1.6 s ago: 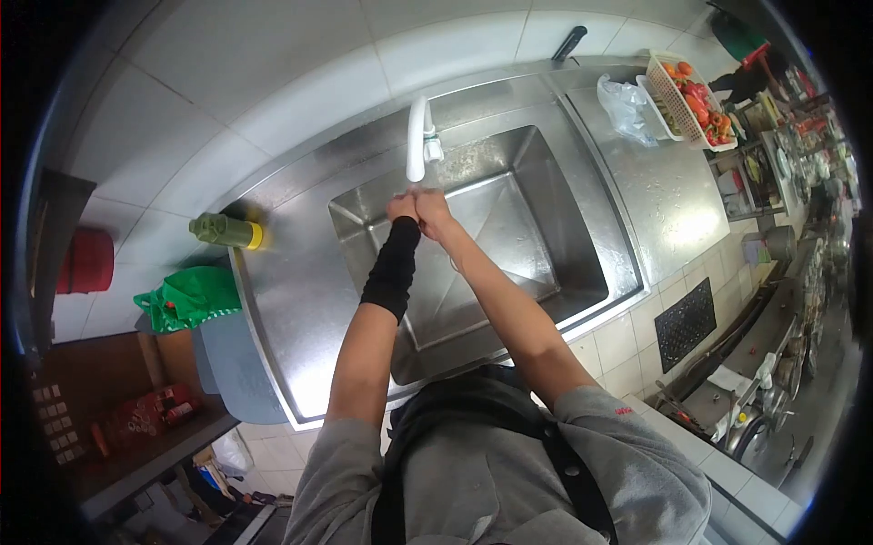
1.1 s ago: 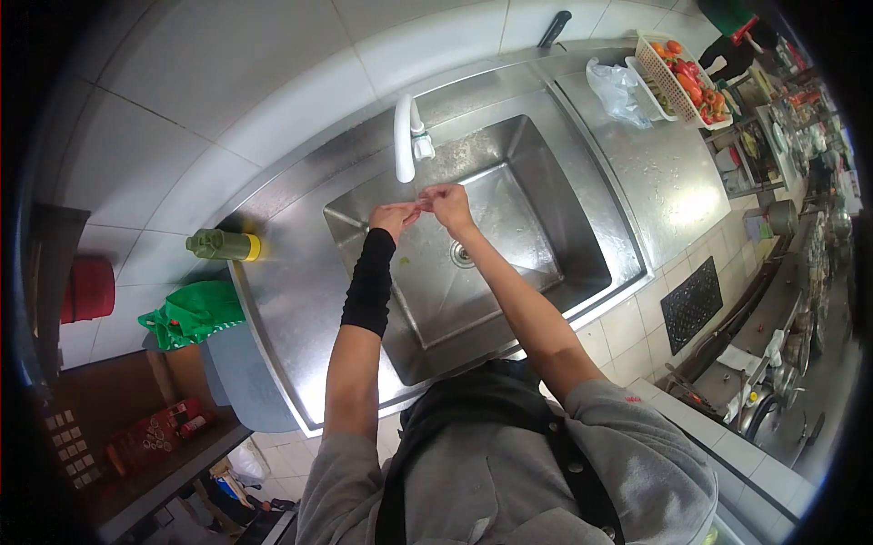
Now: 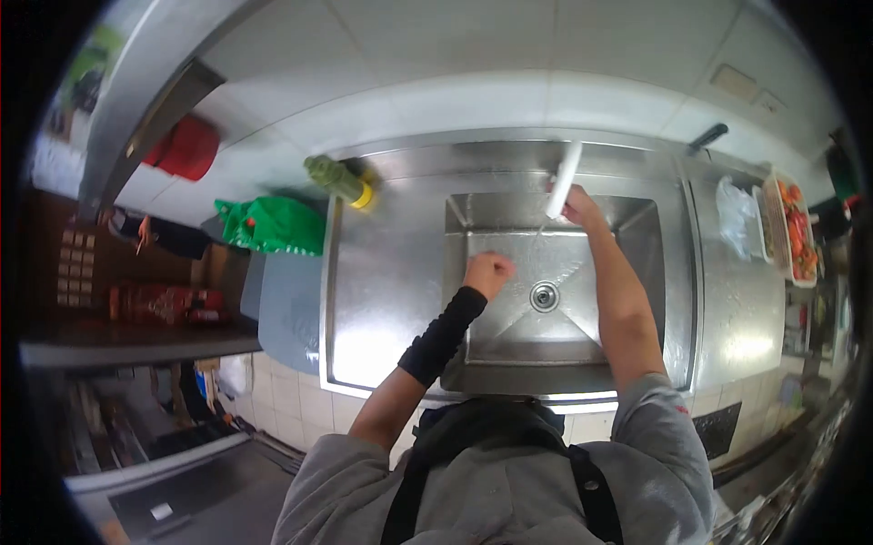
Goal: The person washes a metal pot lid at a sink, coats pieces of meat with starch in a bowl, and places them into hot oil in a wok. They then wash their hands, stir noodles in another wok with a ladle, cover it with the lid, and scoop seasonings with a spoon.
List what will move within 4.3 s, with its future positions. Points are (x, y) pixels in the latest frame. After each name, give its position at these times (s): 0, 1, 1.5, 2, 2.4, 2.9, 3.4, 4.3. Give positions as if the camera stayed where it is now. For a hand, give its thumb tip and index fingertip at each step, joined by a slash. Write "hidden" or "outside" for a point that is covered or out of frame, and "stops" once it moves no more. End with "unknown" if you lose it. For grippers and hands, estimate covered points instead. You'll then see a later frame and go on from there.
left hand: (511, 272)/(511, 267) (729, 487)/(735, 472) (753, 493)/(753, 489) (753, 486)/(753, 482) (744, 502)/(743, 488) (727, 505)/(728, 498) (747, 544)/(745, 544) unknown
right hand: (553, 184)/(549, 189) (687, 500)/(691, 503) (727, 506)/(726, 506) (723, 511)/(715, 513) (727, 504)/(724, 501) (741, 516)/(740, 507) (732, 530)/(729, 533) outside

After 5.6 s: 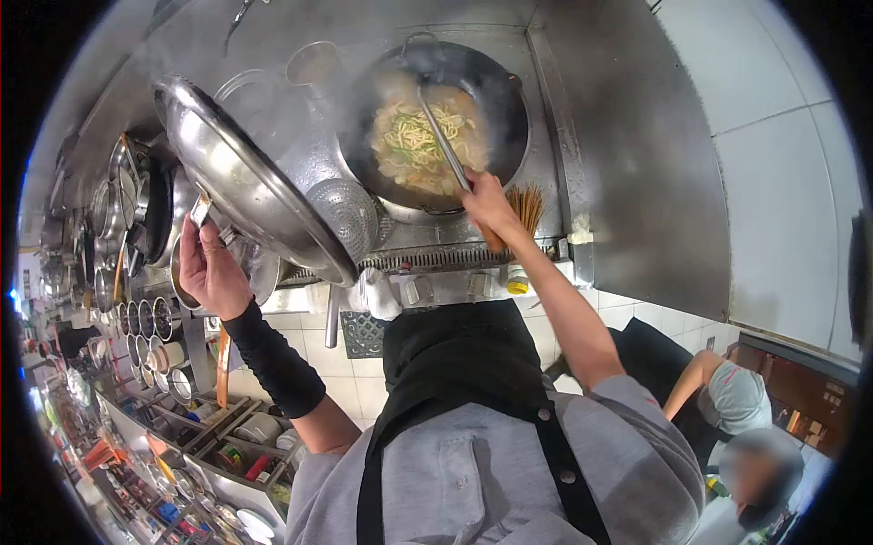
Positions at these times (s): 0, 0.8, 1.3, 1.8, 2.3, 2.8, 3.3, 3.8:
round metal wok lid: (250, 184) (252, 185) (259, 177) (274, 166) (278, 171) (273, 170) (283, 163) (286, 167)
long metal ladle with wooden grip: (447, 150) (477, 177) (460, 228) (488, 229) (462, 197) (441, 176) (508, 189) (500, 182)
left hand: (202, 233)/(189, 213) (207, 234)/(192, 219) (210, 223)/(196, 206) (220, 210)/(206, 191) (224, 215)/(209, 197) (223, 219)/(209, 199) (232, 206)/(217, 188) (235, 208)/(221, 189)
right hand: (470, 193)/(462, 176) (548, 260)/(531, 215) (501, 287)/(495, 253) (537, 304)/(533, 265) (487, 247)/(490, 215) (467, 228)/(460, 212) (527, 249)/(532, 219) (521, 239)/(524, 212)

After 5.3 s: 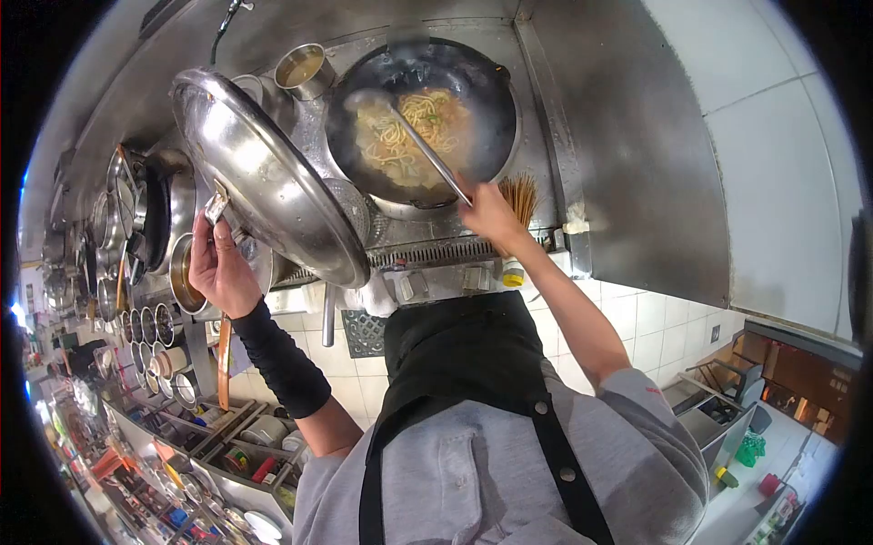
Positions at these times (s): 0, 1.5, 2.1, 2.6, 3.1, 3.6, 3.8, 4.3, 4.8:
round metal wok lid: (267, 178) (296, 155) (337, 132) (416, 111) (424, 118) (413, 122) stops
long metal ladle with wooden grip: (428, 153) (508, 230) (569, 205) (617, 245) (569, 231) (398, 309) (192, 541) hidden hidden
left hand: (218, 226)/(204, 209) (241, 193)/(229, 174) (282, 154)/(272, 133) (411, 88)/(403, 81) (433, 105)/(432, 96) outside/(227, 541) outside outside (212, 460)/(211, 457)
right hand: (470, 205)/(457, 177) (570, 300)/(550, 250) (593, 271)/(575, 230) (579, 330)/(593, 295) (550, 322)/(562, 296) (508, 300)/(502, 292) (394, 323)/(386, 325) (273, 470)/(270, 473) (239, 526)/(234, 524)

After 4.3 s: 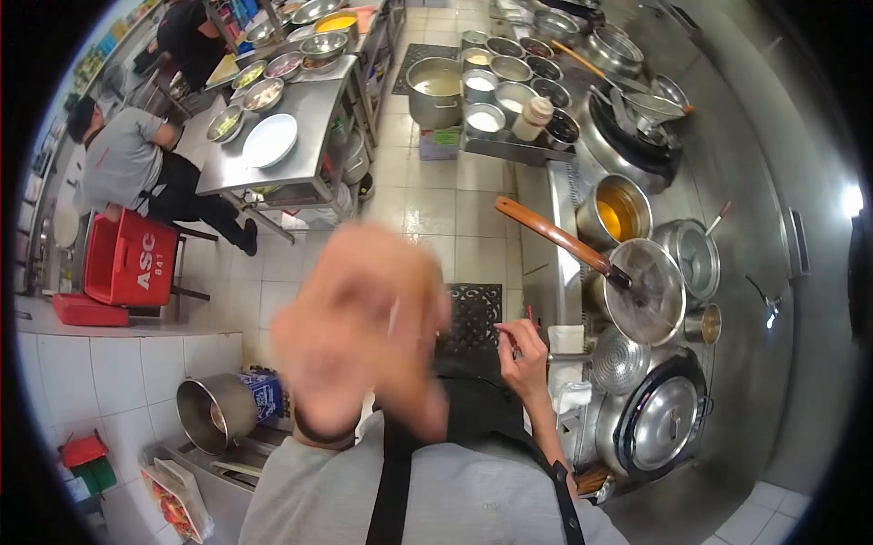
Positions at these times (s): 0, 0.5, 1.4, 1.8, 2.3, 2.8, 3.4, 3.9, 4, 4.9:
small long-handled metal spoon: hidden hidden (482, 110) (482, 110) (486, 107) (480, 79) (479, 73) (482, 75) stops
steel bowl of starch-coated meat: (263, 94) (263, 94) (263, 94) (263, 94) (263, 94) (263, 94) (290, 100) (295, 89) stops
left hand: (428, 331)/(429, 339) (402, 125)/(403, 122) (358, 67)/(356, 62) (369, 30)/(374, 28) (304, 84)/(307, 85) (244, 119)/(246, 122) (270, 110)/(266, 107) (314, 62)/(305, 63) (337, 57)/(331, 58) (364, 72)/(372, 73)
right hand: (508, 336)/(504, 330) (367, 189)/(367, 175) (337, 63)/(340, 62) (327, 43)/(327, 41) (488, 108)/(493, 110) (488, 83)/(488, 87) (493, 75)/(489, 76) (498, 81)/(497, 81) (502, 83)/(499, 84) (505, 80)/(502, 80)

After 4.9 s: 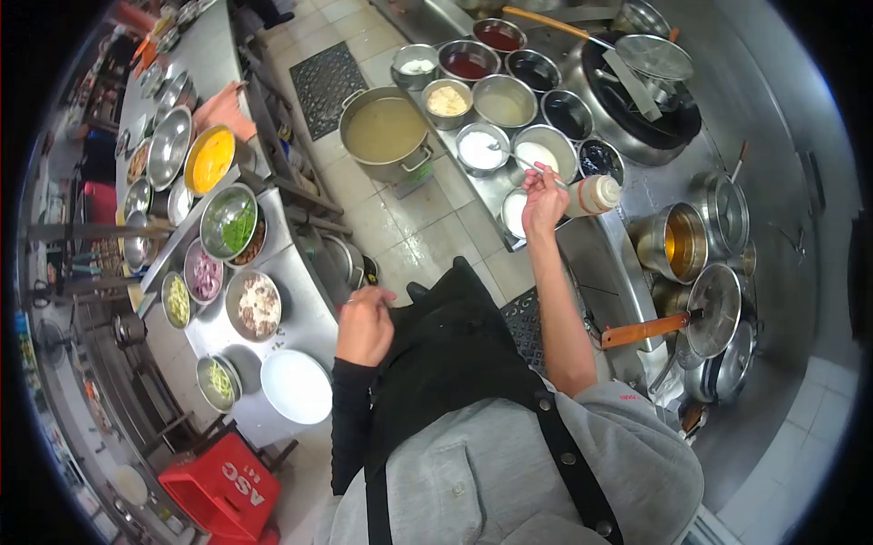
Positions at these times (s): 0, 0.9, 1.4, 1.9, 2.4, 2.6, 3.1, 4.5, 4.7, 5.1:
small long-handled metal spoon: (516, 158) (258, 265) (487, 148) (493, 151) (474, 156) (349, 200) (394, 189) (461, 106) (398, 133) (261, 284)
left hand: (376, 308)/(386, 298) (357, 358)/(360, 344) (383, 321)/(391, 314) (397, 311)/(405, 303) (389, 312)/(397, 302) (380, 321)/(387, 311) (282, 321)/(290, 313) (371, 302)/(376, 293) (370, 303)/(375, 294) (365, 310)/(367, 301)
right hand: (549, 167)/(539, 164) (288, 233)/(279, 243) (510, 147)/(500, 148) (516, 152)/(506, 152) (507, 161)/(496, 159) (391, 187)/(378, 190) (414, 190)/(408, 190) (496, 108)/(486, 108) (436, 125)/(424, 128) (273, 267)/(271, 269)

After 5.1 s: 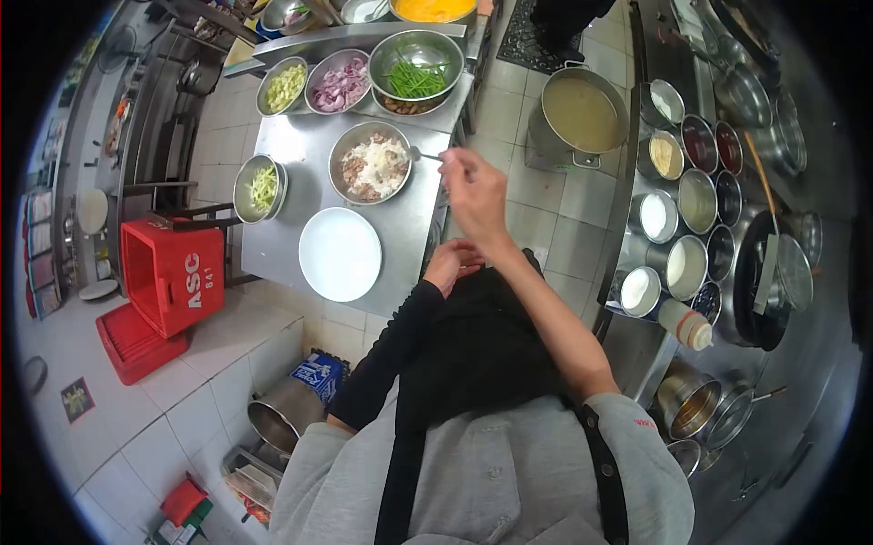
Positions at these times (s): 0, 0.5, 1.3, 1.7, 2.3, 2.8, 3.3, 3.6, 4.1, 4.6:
small long-handled metal spoon: (431, 157) (698, 120) (680, 105) (690, 117) (417, 127) (663, 304) (660, 354) hidden hidden hidden
left hand: (473, 250)/(478, 243) (485, 237)/(490, 231) (478, 219)/(484, 214) (486, 216)/(491, 212) (471, 232)/(473, 238) (450, 222)/(453, 205) (577, 416)/(561, 402) outside (593, 529)/(605, 516) (552, 520)/(552, 510)
right hand: (465, 156)/(456, 154) (720, 141)/(707, 136) (703, 117)/(693, 113) (715, 140)/(705, 132) (453, 137)/(447, 137) (676, 330)/(668, 323) (607, 403)/(620, 397) (579, 498)/(577, 493) outside (569, 541)/(565, 536)

